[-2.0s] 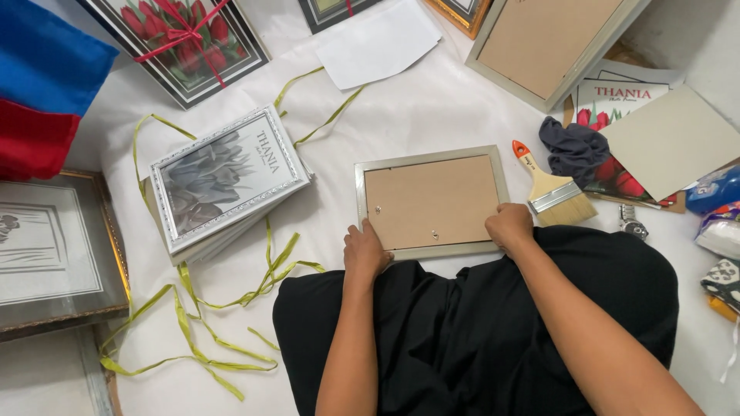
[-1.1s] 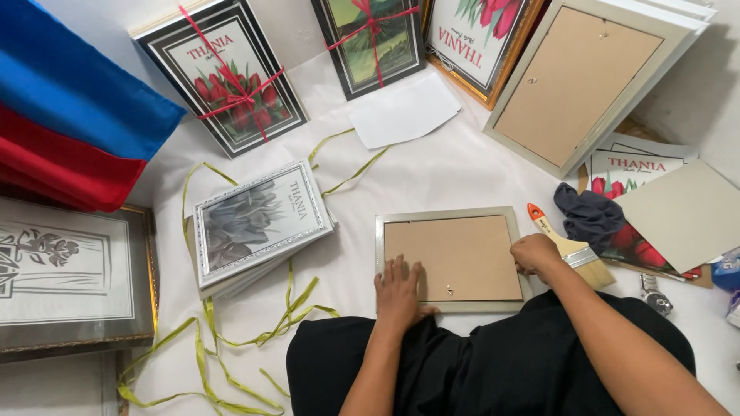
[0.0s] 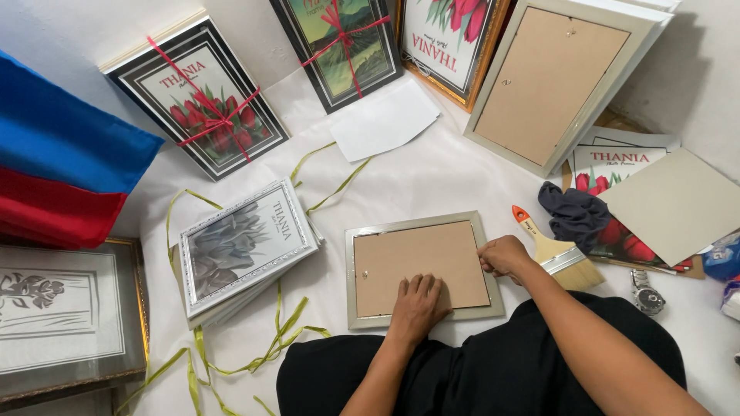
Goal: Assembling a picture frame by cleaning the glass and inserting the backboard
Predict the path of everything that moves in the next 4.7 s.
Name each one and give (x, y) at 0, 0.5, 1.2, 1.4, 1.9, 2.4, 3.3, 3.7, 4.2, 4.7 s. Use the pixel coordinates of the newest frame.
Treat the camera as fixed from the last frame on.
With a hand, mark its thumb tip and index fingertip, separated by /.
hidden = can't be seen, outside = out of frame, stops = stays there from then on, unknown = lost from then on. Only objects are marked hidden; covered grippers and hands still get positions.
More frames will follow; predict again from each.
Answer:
left hand: (450, 309)/(440, 279) (453, 303)/(456, 281) (455, 302)/(457, 285) (455, 304)/(456, 286) (452, 302)/(458, 290) (451, 304)/(456, 292) (461, 316)/(459, 288) (453, 304)/(445, 277) (376, 288)/(349, 285) (390, 289)/(353, 279)
right hand: (485, 258)/(481, 254) (491, 257)/(480, 256) (485, 261)/(493, 259) (484, 258)/(493, 258) (482, 259)/(493, 258) (492, 257)/(492, 260) (483, 268)/(483, 267) (486, 277)/(478, 269) (481, 297)/(491, 266) (482, 289)/(499, 265)

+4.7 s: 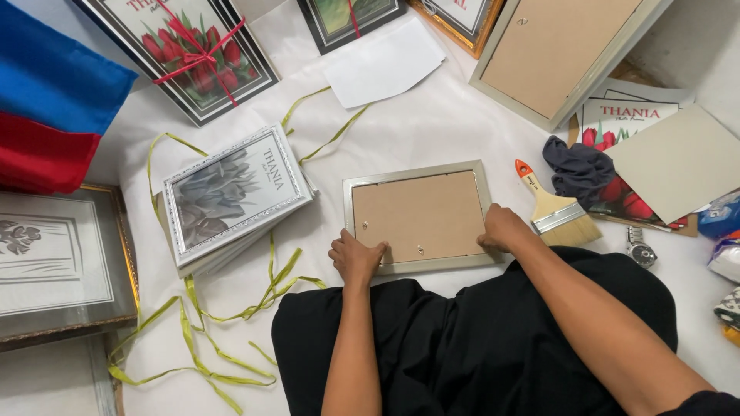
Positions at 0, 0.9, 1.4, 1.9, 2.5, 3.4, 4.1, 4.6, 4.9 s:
right hand: (479, 244)/(496, 221) (486, 244)/(500, 216) (485, 241)/(498, 213) (490, 230)/(500, 212) (490, 224)/(483, 212) (487, 226)/(476, 216) (470, 252)/(477, 254) stops

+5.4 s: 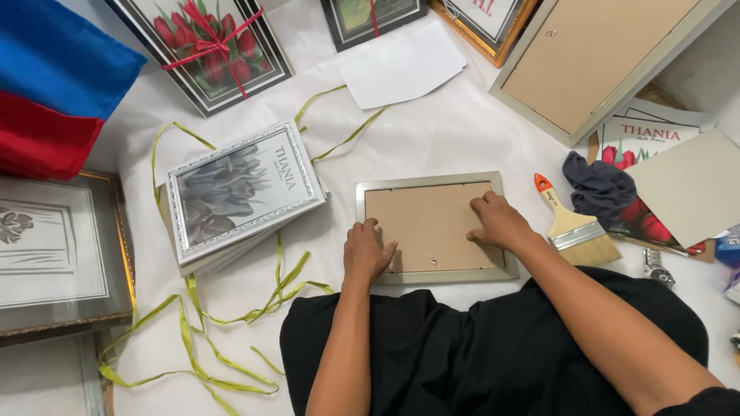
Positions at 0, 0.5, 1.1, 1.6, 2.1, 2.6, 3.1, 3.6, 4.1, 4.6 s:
paintbrush with orange-tipped handle: (575, 225) (575, 225) (575, 225) (575, 225) (576, 226) (486, 202) (472, 234) (395, 199) (516, 180) (383, 194)
left hand: (393, 245)/(375, 225) (381, 224)/(355, 213) (383, 226)/(358, 219) (382, 226)/(353, 222) (382, 232)/(351, 230) (378, 221)/(350, 222) (380, 222)/(357, 223) (386, 230)/(362, 225) (387, 235)/(363, 226) (385, 241)/(362, 226)
right hand: (473, 237)/(475, 206) (469, 233)/(468, 180) (401, 214)/(395, 183) (452, 203)/(458, 176) (556, 219)/(571, 208) (488, 192)/(496, 195) (475, 229)/(476, 222) (398, 197)/(403, 190) (511, 171)/(525, 176) (384, 194)/(387, 186)

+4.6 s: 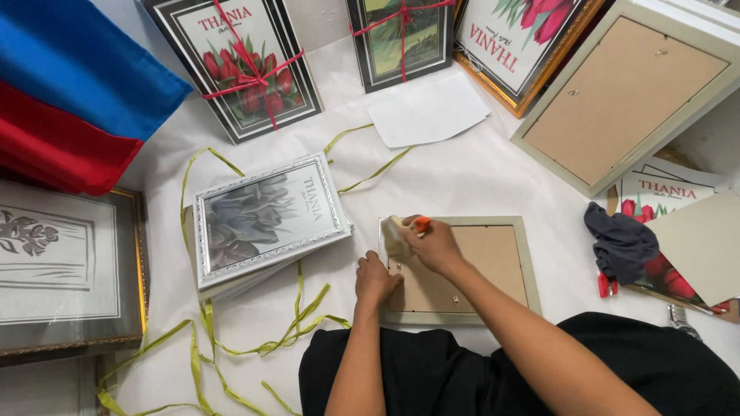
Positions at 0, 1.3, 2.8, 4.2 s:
silver picture frame with brown backboard: (456, 269) (457, 268) (456, 263) (469, 262)
paintbrush with orange-tipped handle: (405, 232) (538, 214) (575, 270) (575, 270)
left hand: (400, 278)/(376, 262) (404, 261)/(375, 257) (401, 258)/(379, 254) (366, 259)/(383, 252)
right hand: (405, 232)/(407, 224) (539, 214)/(545, 221) (528, 254)/(536, 258) (547, 248)/(534, 244)

